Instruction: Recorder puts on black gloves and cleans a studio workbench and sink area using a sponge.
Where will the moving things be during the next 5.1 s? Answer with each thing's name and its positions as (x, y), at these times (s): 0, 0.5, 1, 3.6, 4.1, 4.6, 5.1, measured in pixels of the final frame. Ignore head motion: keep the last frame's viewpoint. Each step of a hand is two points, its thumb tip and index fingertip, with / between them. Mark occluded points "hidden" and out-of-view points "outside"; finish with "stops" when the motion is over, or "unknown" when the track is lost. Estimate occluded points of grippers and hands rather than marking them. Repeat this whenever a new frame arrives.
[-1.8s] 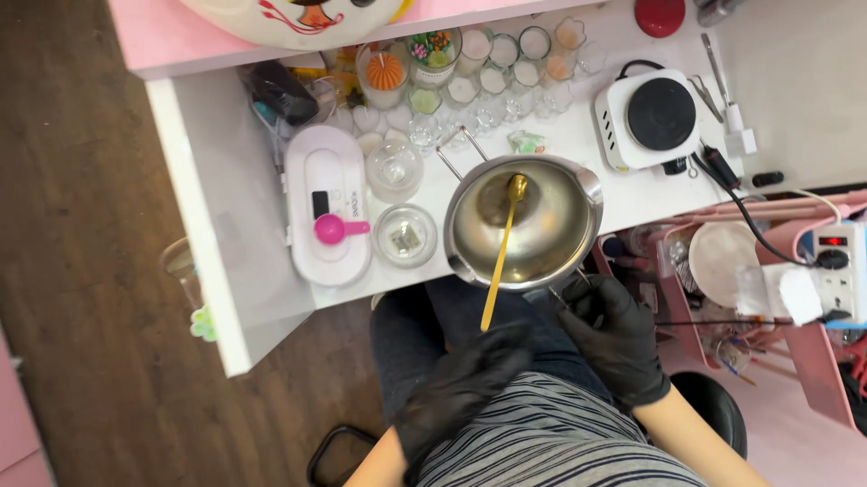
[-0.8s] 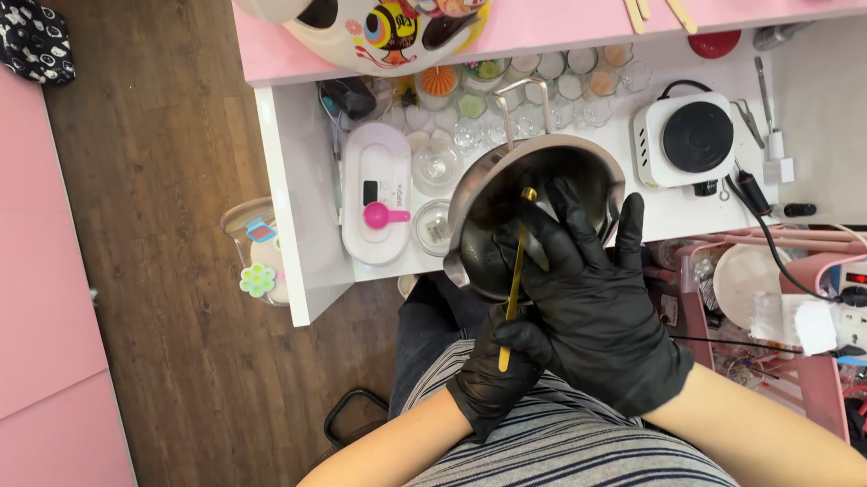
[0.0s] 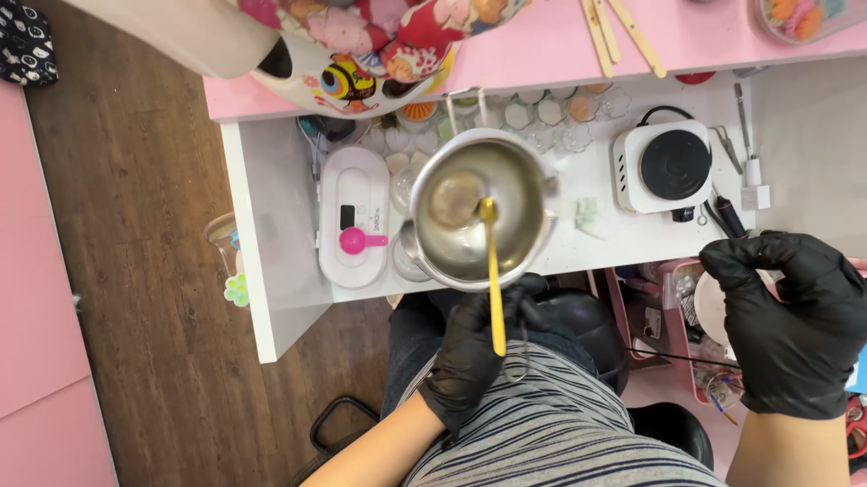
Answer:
steel melting pot with gold spoon: (481, 210) (457, 206) (433, 197) hidden outside outside (335, 377)
crumpled green-stained tissue: (587, 214) (587, 214) (601, 201) hidden hidden hidden hidden
left hand: (522, 299)/(539, 291) (476, 267)/(493, 273) (465, 256)/(479, 261) unknown
right hand: (709, 262)/(729, 261) (685, 207)/(686, 223) (596, 218)/(608, 203) unknown

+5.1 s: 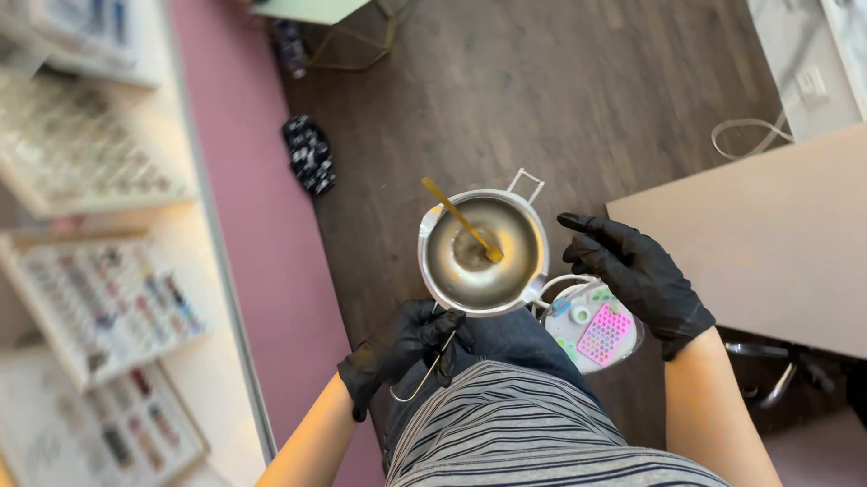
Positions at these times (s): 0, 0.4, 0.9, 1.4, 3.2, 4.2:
steel melting pot with gold spoon: (484, 252) (534, 260) (556, 250) (663, 273) hidden hidden
left hand: (456, 314)/(465, 338) (496, 303)/(496, 338) (507, 269)/(510, 303) (595, 234)/(600, 223) unknown
right hand: (586, 251)/(567, 224) (589, 273)/(591, 250) (611, 278)/(619, 260) (662, 319)/(681, 319) (822, 311)/(814, 310) (845, 315)/(829, 311)

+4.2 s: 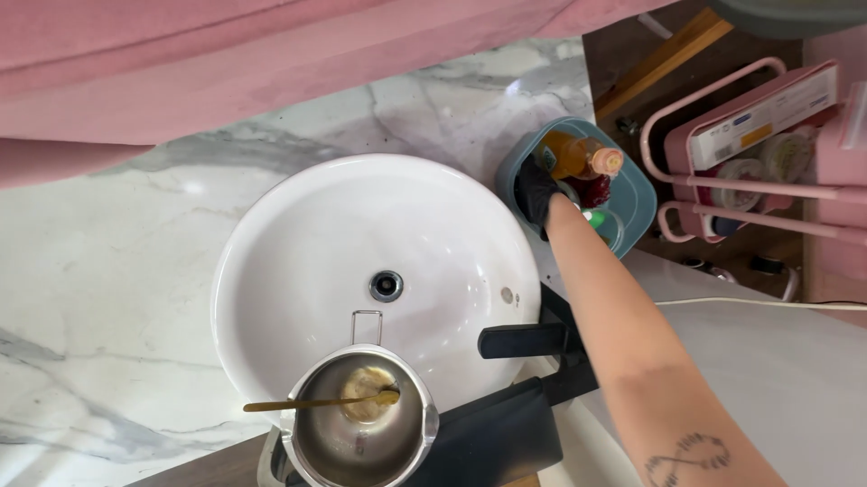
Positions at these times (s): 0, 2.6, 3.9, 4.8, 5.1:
steel melting pot with gold spoon: hidden (334, 410) (215, 373) hidden hidden
green scouring sponge: hidden (474, 313) outside outside outside
right hand: (515, 186)/(509, 196) (467, 295)/(452, 296) outside outside outside

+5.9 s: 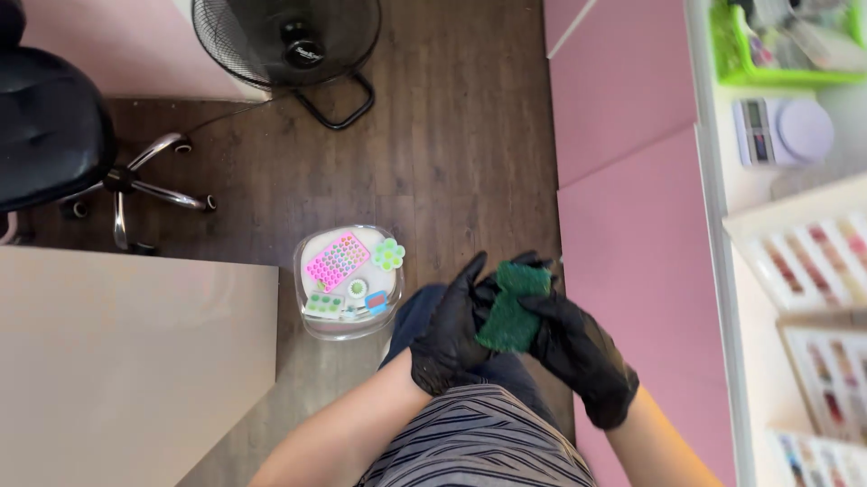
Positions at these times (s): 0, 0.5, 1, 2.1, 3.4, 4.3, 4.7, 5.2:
green scouring sponge: (513, 307) (448, 31) outside outside outside outside hidden hidden
left hand: (483, 254)/(535, 254) (377, 145)/(416, 132) (144, 65)/(153, 41) outside outside outside outside outside
right hand: (531, 301)/(503, 280) (489, 139)/(462, 130) outside outside outside outside outside outside

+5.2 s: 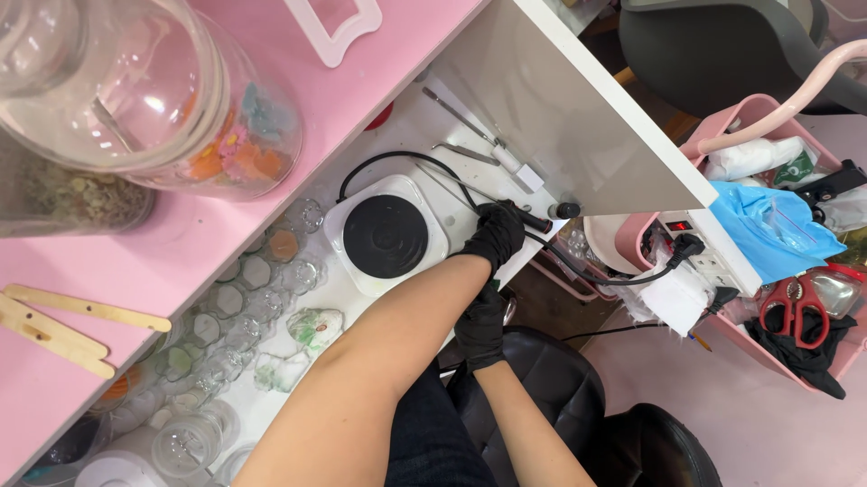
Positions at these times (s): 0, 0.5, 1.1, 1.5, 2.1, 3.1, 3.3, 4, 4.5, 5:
black power plug with cord: (685, 246) (685, 246) (685, 246) (685, 246) (685, 246) (669, 225) (665, 229) (684, 257) (727, 250) (532, 273)
thin metal tool with loop end: hidden hidden hidden (446, 201) (502, 260) (457, 330) (461, 328) hidden hidden (748, 322)
left hand: (512, 227)/(505, 214) (464, 208)/(471, 199) (484, 224)/(483, 214) (495, 223)/(493, 215) (449, 289)/(468, 255) (419, 349)/(432, 318) (421, 346)/(434, 315) (687, 220)/(705, 209) (668, 195)/(670, 187) (656, 322)/(682, 295)
right hand: (459, 295)/(463, 277) (455, 295)/(469, 271) (458, 295)/(454, 284) (456, 290)/(452, 279) (639, 257)/(646, 258) (657, 213)/(662, 232) (654, 220)/(656, 235) (651, 244)/(654, 255) (678, 243)/(674, 265) (614, 308)/(595, 298)

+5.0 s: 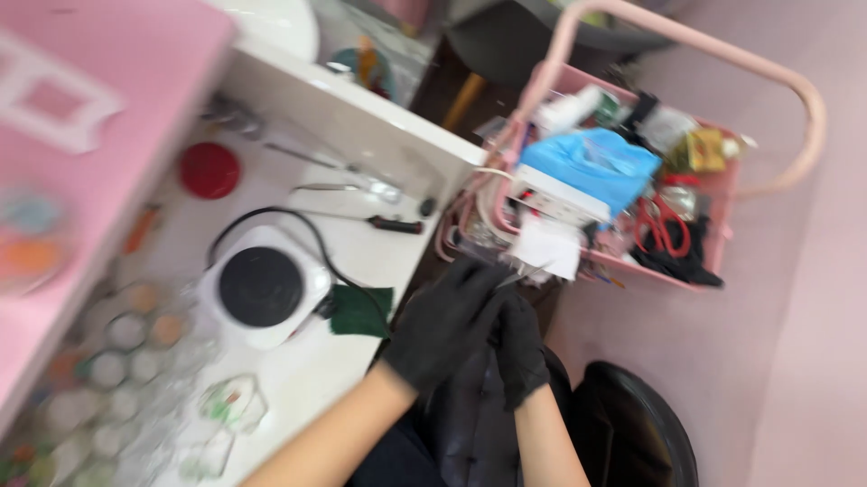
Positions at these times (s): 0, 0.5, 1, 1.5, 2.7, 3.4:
green scouring sponge: (362, 310) (362, 310) (362, 310) (362, 310) (346, 322) (393, 316)
black power plug with cord: (394, 294) (150, 412) (206, 413) (187, 419) stops
thin metal tool with loop end: (512, 279) outside outside (201, 453) outside outside
black-handled awl: (394, 225) (394, 225) (394, 225) (394, 225) (379, 258) (361, 234)
left hand: (498, 297)/(509, 268) outside outside (245, 446)/(254, 441) (379, 251)/(369, 245) (367, 232)/(354, 225)
right hand: (509, 292)/(493, 289) (202, 399)/(220, 401) (257, 385)/(283, 387) (320, 405)/(320, 394) (359, 323)/(352, 319) (409, 306)/(397, 301)

